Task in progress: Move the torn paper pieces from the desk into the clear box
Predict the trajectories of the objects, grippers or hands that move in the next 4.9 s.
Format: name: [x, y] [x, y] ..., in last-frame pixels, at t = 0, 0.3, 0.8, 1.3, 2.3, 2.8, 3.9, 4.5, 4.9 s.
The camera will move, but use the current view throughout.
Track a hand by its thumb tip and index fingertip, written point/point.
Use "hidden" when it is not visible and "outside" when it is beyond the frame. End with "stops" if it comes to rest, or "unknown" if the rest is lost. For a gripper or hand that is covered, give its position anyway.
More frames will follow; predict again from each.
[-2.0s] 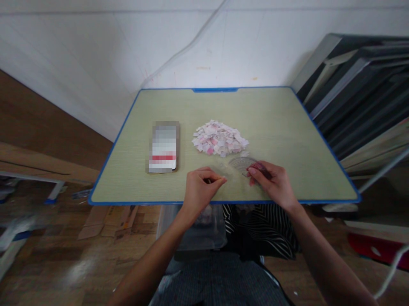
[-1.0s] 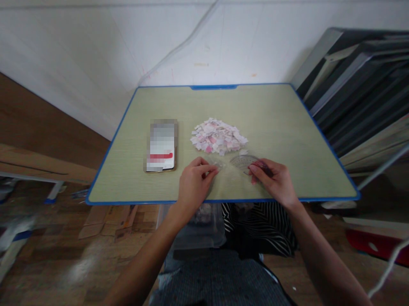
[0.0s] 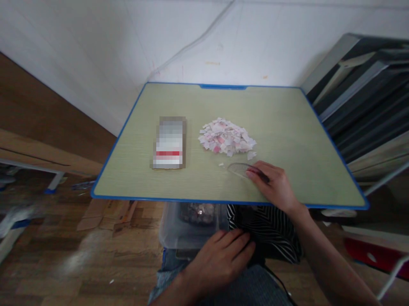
clear grey plastic protractor: [243, 171] [238, 174] [235, 171] [237, 168] [248, 170] [241, 171] [262, 169] [274, 188] [283, 200]
left hand: [246, 258]/[254, 245] [243, 254]/[252, 240] [243, 254]/[252, 240] [243, 255]/[252, 241] [230, 253]/[243, 237] [227, 245]/[240, 229] [226, 243]/[239, 228] [224, 242]/[239, 228] [227, 246]/[241, 231]
right hand: [249, 173]/[250, 178] [246, 176]/[246, 181] [239, 172]/[240, 178] [242, 170]/[245, 177] [252, 172]/[259, 181] [247, 173]/[252, 182] [266, 172]/[271, 181] [281, 191]/[286, 197] [289, 202]/[289, 205]

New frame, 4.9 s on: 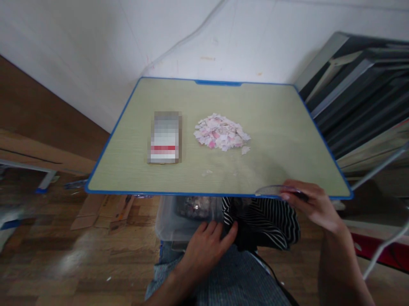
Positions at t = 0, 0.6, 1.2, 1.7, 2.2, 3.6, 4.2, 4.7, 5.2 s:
clear grey plastic protractor: [273, 191] [253, 163] [248, 155] [249, 151] [254, 148] [243, 154] [230, 142] [225, 145] [221, 151]
right hand: [279, 193]/[280, 196] [258, 168]/[258, 174] [249, 158]/[248, 162] [253, 154]/[251, 158] [256, 152]/[254, 156] [247, 159]/[246, 160] [233, 151]/[233, 156] [228, 155]/[227, 159] [224, 157]/[225, 161]

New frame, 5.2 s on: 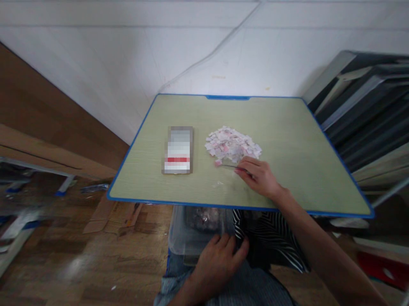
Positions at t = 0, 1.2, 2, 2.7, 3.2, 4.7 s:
clear grey plastic protractor: [232, 163] [234, 160] [236, 168] [232, 159] [234, 172] [231, 167]

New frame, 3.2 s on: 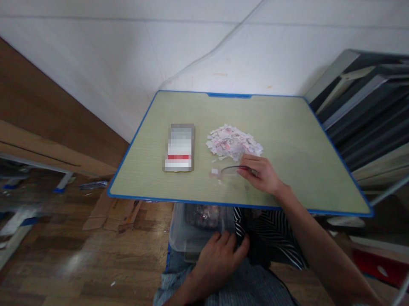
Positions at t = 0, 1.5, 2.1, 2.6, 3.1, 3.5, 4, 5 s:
clear grey plastic protractor: [236, 170] [233, 165] [236, 170] [232, 170] [233, 170] [235, 159] [236, 171] [246, 179]
right hand: [237, 169]/[242, 175] [236, 168]/[238, 172] [239, 171]/[246, 177] [236, 171]/[238, 175] [236, 172]/[238, 175] [239, 166]/[239, 170] [242, 173]/[242, 178] [248, 185]/[250, 194]

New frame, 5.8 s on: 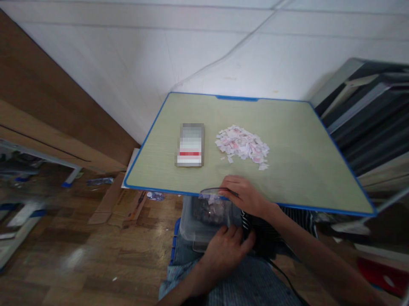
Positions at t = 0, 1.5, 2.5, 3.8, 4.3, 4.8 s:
clear grey plastic protractor: [216, 194] [274, 164] [279, 170] [283, 168] [273, 174] [283, 172]
white torn paper scraps: [263, 167] [263, 167] [263, 167] [263, 167] [261, 175] [260, 179]
left hand: [246, 245]/[253, 232] [245, 246]/[253, 231] [234, 243]/[248, 231] stops
right hand: [219, 192]/[222, 196] [277, 169]/[275, 173] [284, 170]/[288, 179] [286, 172]/[289, 179] [281, 176]/[286, 184] [287, 174]/[292, 182]

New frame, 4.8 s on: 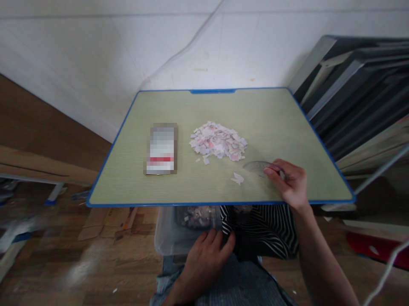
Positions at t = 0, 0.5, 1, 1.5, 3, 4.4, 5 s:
clear grey plastic protractor: [259, 168] [258, 182] [260, 181] [264, 191] [253, 155] [244, 161] [236, 168]
white torn paper scraps: [238, 178] [239, 182] [241, 188] hidden hidden hidden hidden
clump of torn paper pieces: hidden hidden hidden hidden [219, 151] [219, 151] [217, 166]
right hand: [264, 170]/[269, 179] [263, 181]/[269, 189] [265, 183]/[267, 188] [270, 190]/[273, 197] [254, 159]/[256, 167] [248, 166]/[250, 173] [241, 172]/[239, 175]

